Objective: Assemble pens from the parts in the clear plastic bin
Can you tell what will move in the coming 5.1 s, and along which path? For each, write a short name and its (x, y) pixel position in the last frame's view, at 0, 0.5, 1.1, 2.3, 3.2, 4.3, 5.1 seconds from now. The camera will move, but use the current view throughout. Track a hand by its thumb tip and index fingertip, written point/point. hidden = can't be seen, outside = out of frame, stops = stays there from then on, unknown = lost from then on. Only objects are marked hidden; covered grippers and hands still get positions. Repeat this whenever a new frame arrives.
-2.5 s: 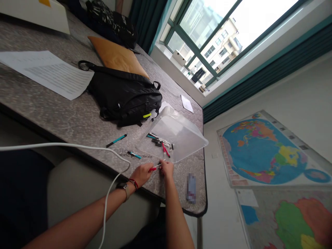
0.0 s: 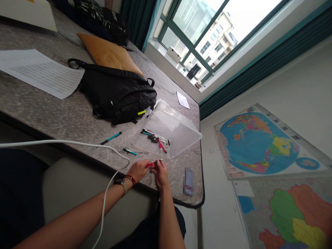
black pen grip section: (156, 163) (158, 161) (159, 162) (165, 165) (161, 164) (164, 166) (164, 167)
right hand: (158, 162)/(157, 161) (164, 160)/(163, 161) (160, 161)/(160, 161) (162, 166)/(162, 163) (158, 165)/(156, 164) (161, 168)/(161, 161) (162, 167)/(160, 165)

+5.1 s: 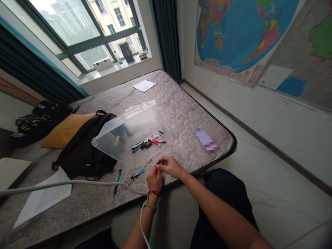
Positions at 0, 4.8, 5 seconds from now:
red pen barrel: (156, 169) (106, 201) (97, 188)
black pen grip section: (160, 163) (108, 189) (103, 179)
left hand: (157, 168)/(160, 166) (104, 209)/(107, 208) (92, 195)/(95, 195)
right hand: (156, 166)/(157, 165) (170, 158)/(169, 153) (172, 157)/(170, 152)

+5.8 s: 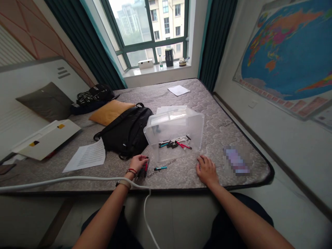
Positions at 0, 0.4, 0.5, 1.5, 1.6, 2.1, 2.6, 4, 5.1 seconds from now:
left hand: (150, 159)/(147, 159) (146, 162)/(145, 162) (145, 161)/(146, 161) (143, 168)/(142, 167) (143, 168)/(142, 167) (143, 167)/(141, 164) (144, 164)/(143, 156) (155, 173)/(157, 168) (153, 174)/(153, 173)
right hand: (199, 164)/(198, 159) (200, 164)/(198, 159) (200, 164)/(198, 159) (200, 165)/(198, 159) (200, 165)/(198, 159) (200, 165)/(198, 159) (200, 165)/(198, 159) (200, 165)/(197, 159) (199, 148)/(198, 146)

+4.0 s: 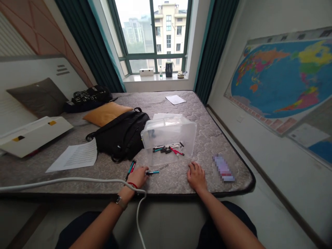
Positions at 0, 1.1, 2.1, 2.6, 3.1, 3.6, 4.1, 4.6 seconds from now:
teal pen barrel: (153, 172) (152, 170) (141, 175) (145, 176) (149, 176) (158, 169) (155, 170) (151, 170)
left hand: (147, 177)/(149, 171) (145, 177)/(145, 177) (132, 180)/(136, 182) unknown
right hand: (191, 171)/(188, 165) (191, 154)/(190, 153) (179, 179)/(173, 171) unknown

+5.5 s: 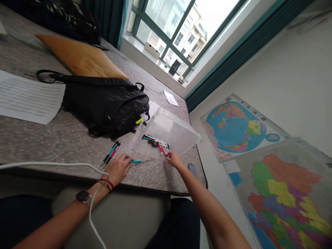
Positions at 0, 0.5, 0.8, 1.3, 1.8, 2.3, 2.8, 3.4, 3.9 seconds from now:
teal pen barrel: (135, 162) (135, 161) (136, 158) (138, 160) (139, 162) (140, 160) (141, 157) (144, 158) (144, 159)
left hand: (131, 165)/(134, 160) (131, 162)/(132, 160) (132, 159)/(132, 158) (135, 161)/(135, 160) (136, 162)/(136, 161) (136, 161)/(136, 161) (136, 159)/(137, 160) (141, 162)/(142, 163) (141, 162)/(142, 163)
right hand: (168, 159)/(166, 158) (169, 153)/(166, 152) (167, 154)/(165, 152) (170, 144)/(168, 142) (169, 147)/(168, 147) (166, 145)/(167, 146) (165, 144)/(166, 145) (150, 151)/(151, 153) (148, 156)/(150, 155)

